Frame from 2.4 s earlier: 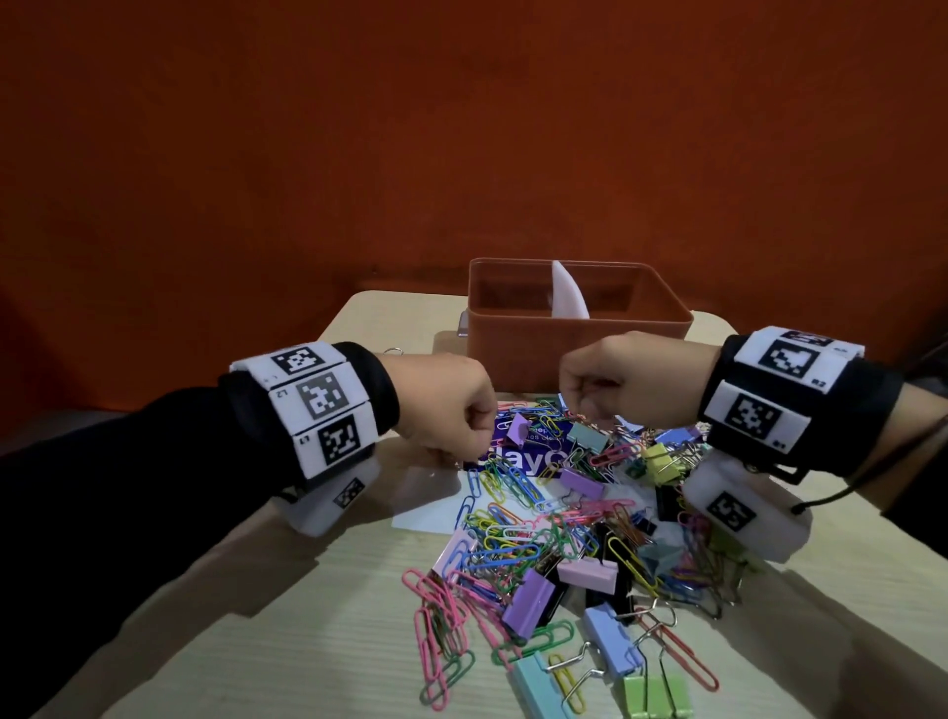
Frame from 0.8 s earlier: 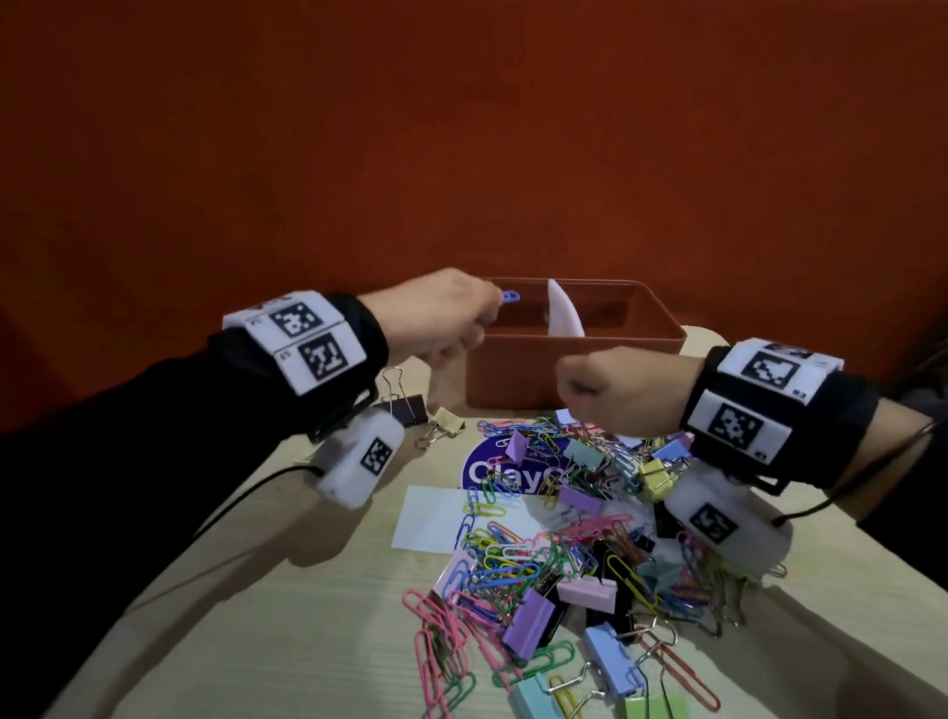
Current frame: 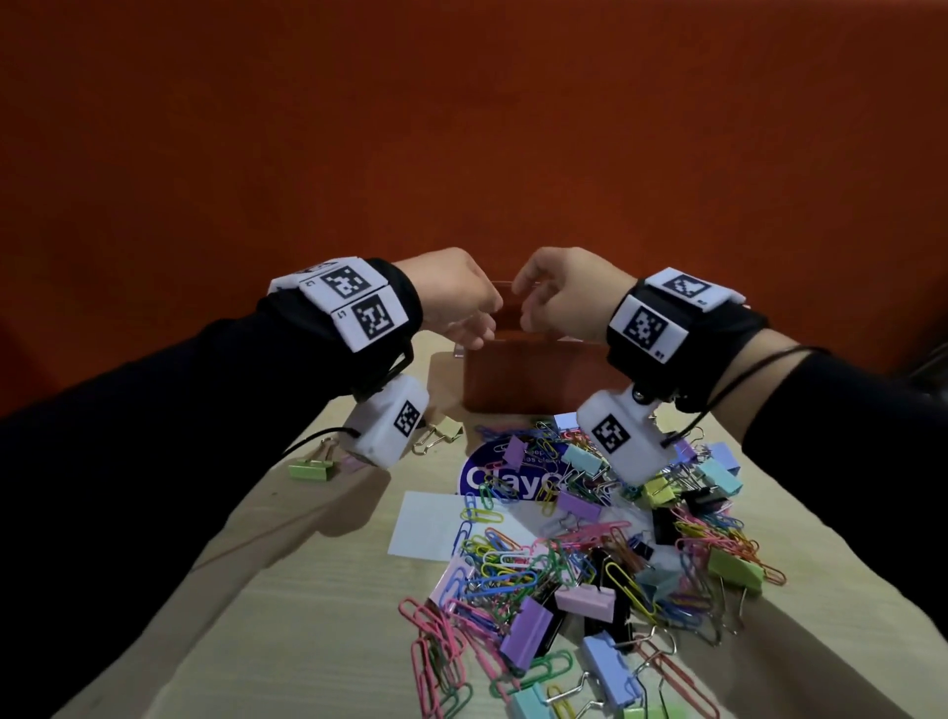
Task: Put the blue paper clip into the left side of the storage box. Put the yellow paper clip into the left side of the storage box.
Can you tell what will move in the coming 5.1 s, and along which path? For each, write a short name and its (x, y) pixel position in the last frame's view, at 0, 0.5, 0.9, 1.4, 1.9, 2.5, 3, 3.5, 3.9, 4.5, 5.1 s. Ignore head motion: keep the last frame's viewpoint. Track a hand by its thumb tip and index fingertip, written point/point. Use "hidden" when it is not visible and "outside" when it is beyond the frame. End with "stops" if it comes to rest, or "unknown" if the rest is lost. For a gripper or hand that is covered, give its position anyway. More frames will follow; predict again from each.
small purple binder clip: (514, 452) (514, 452) (506, 440) (496, 425) (389, 469) hidden hidden hidden hidden hidden (386, 459)
left hand: (494, 300)/(496, 308) (523, 457)/(528, 425) (517, 449)/(536, 426) (495, 403)/(517, 421) (408, 440)/(413, 449) (494, 503)/(509, 482) (485, 482)/(488, 481) (503, 460)/(503, 433) (502, 473)/(500, 439) (495, 448)/(480, 448) (493, 333)/(471, 362)
right hand: (521, 322)/(514, 297) (564, 419)/(552, 415) (581, 456)/(561, 438) (586, 487)/(572, 469) (575, 463)/(553, 468) (590, 488)/(560, 480) (586, 485)/(538, 463) (567, 455)/(531, 449) (527, 452)/(511, 427) (534, 447)/(524, 453) (532, 379)/(537, 400)

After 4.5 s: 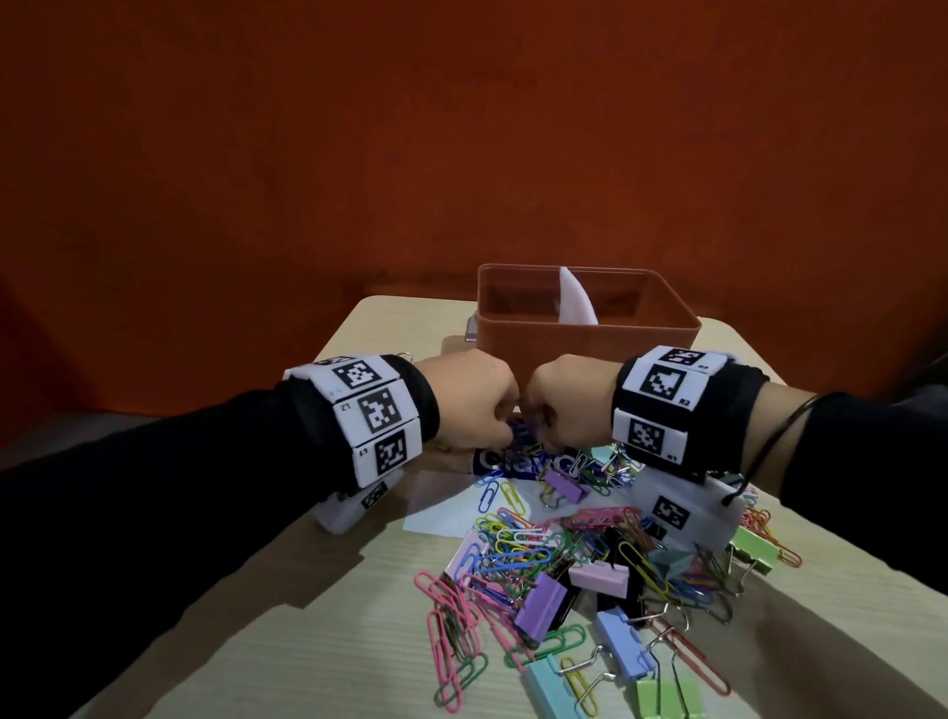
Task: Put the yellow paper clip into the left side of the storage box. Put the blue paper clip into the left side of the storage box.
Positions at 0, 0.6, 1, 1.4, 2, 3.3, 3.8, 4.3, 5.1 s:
blue paper clip: hidden (507, 335) (516, 324) (501, 326) (454, 325) hidden hidden hidden hidden
yellow paper clip: hidden (533, 350) (552, 346) hidden hidden hidden hidden hidden hidden
blue paper clip: hidden hidden hidden hidden hidden (561, 418) (553, 394) (546, 385) hidden
left hand: (508, 429)/(494, 429) (508, 314)/(487, 342) (506, 330)/(511, 348) (473, 336)/(503, 339) (477, 320)/(456, 332) (523, 444)/(506, 429) (516, 459)/(504, 440) (509, 444)/(491, 441) (504, 306)/(509, 303)
right hand: (547, 429)/(537, 435) (546, 361)/(551, 382) (560, 336)/(524, 345) (509, 417)/(525, 410) (491, 402)/(498, 403) (553, 457)/(545, 436) (555, 394)/(564, 396) (551, 386)/(565, 399) (553, 310)/(539, 320)

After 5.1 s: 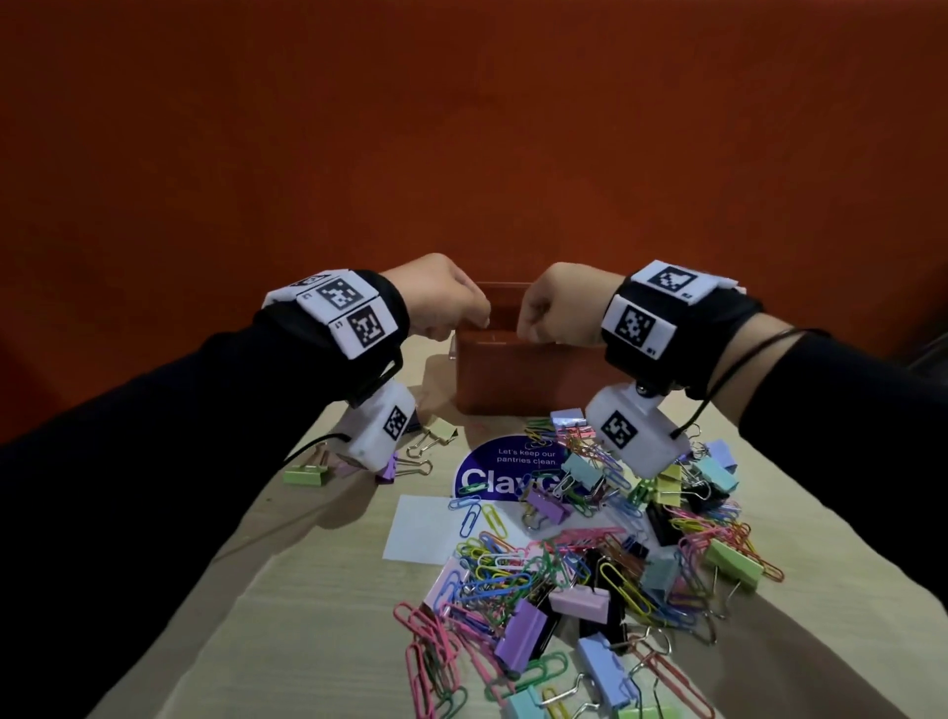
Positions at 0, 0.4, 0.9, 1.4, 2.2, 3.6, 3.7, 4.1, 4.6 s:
left hand: (483, 326)/(488, 323) (483, 312)/(521, 310) (482, 334)/(484, 331) (485, 440)/(488, 433) (470, 434)/(465, 456) (483, 460)/(478, 485) (502, 501)/(461, 493) (472, 507)/(462, 501) (481, 517)/(463, 490)
right hand: (531, 329)/(517, 339) (517, 360)/(504, 349) (504, 362)/(504, 357) (524, 460)/(526, 433) (520, 430)/(510, 438) (539, 492)/(534, 490) (539, 493)/(537, 490) (534, 499)/(521, 488) (522, 479)/(536, 488)

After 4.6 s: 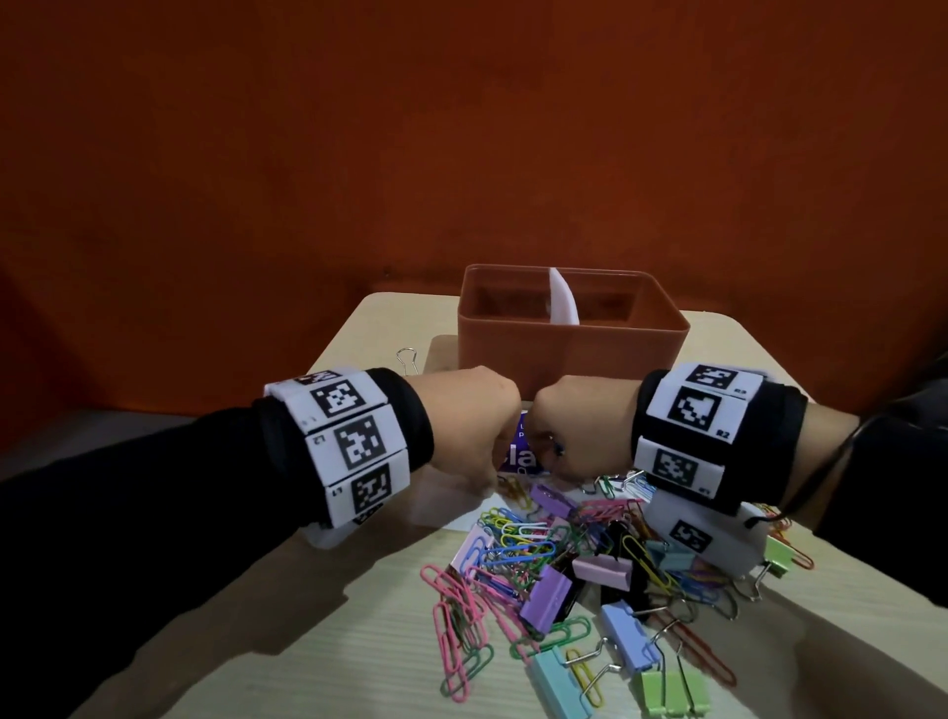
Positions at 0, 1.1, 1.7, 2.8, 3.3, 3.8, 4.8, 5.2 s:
left hand: (504, 488)/(487, 462) (506, 414)/(486, 415) (522, 308)/(521, 296) (482, 453)/(493, 445) (486, 424)/(499, 458) (531, 509)/(539, 493) (492, 470)/(494, 479) (479, 405)/(471, 403)
right hand: (545, 453)/(559, 461) (536, 387)/(548, 404) (537, 300)/(525, 285) (552, 410)/(527, 411) (540, 432)/(532, 438) (571, 404)/(549, 428) (529, 475)/(539, 484) (521, 371)/(541, 387)

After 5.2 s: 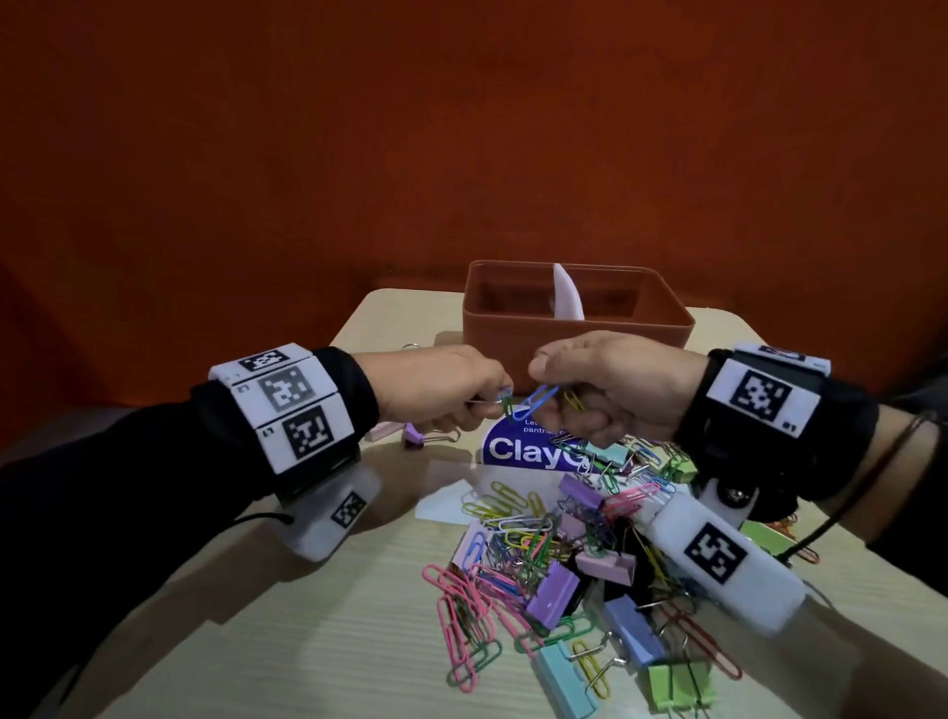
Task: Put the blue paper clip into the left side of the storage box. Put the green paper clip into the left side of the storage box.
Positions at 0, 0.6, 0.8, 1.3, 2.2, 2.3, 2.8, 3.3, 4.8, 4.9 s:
blue paper clip: (538, 400) (542, 298) hidden hidden hidden hidden hidden hidden hidden hidden
blue paper clip: hidden hidden hidden hidden hidden hidden hidden hidden (512, 505) (510, 471)
left hand: (485, 401)/(477, 398) (514, 268)/(507, 297) (517, 286)/(522, 297) (521, 342)/(527, 321) (492, 511)/(491, 491) (489, 508)/(490, 494) (497, 518)/(511, 486) (508, 536)/(521, 484) (511, 501)/(514, 492) (513, 479)/(497, 477)
right hand: (527, 366)/(548, 382) (539, 262)/(558, 264) (529, 280)/(542, 273) (556, 304)/(538, 281) (521, 532)/(522, 514) (532, 507)/(532, 507) (556, 523)/(556, 513) (579, 476)/(567, 456) (550, 391)/(562, 379) (555, 385)/(546, 380)

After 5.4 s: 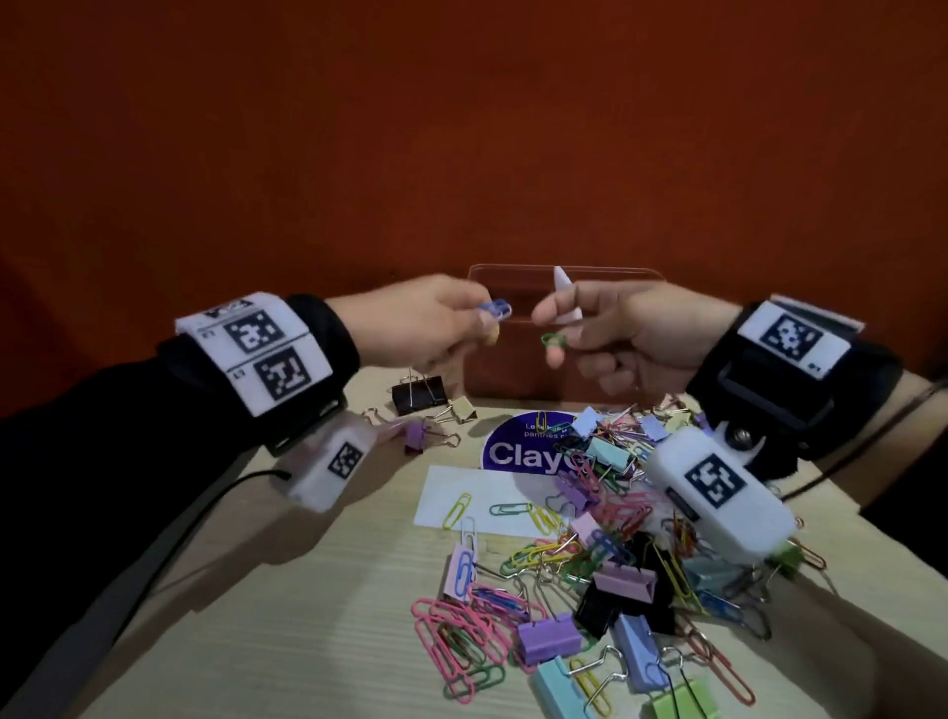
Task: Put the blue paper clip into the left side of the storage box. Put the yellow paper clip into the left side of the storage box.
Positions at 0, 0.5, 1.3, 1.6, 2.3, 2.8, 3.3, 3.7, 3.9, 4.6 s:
yellow paper clip: hidden hidden hidden hidden hidden (516, 435) (572, 447) hidden hidden hidden
small pink binder clip: (585, 528) hidden hidden hidden hidden (565, 493) (603, 526) (607, 535) stops
left hand: (492, 322)/(486, 342) (499, 289)/(523, 268) (491, 534)/(465, 491) (477, 516)/(475, 492) (469, 511)/(491, 493) (449, 544)/(459, 536) (445, 542)/(471, 523) (461, 548)/(473, 524) (466, 540)/(464, 529) (448, 525)/(447, 524)
right hand: (567, 342)/(541, 322) (550, 288)/(527, 264) (527, 556)/(523, 520) (524, 551)/(513, 527) (523, 514)/(529, 531) (539, 447)/(508, 455) (576, 476)/(572, 470) (582, 401)/(548, 428) (526, 498)/(516, 478) (541, 490)/(519, 484)

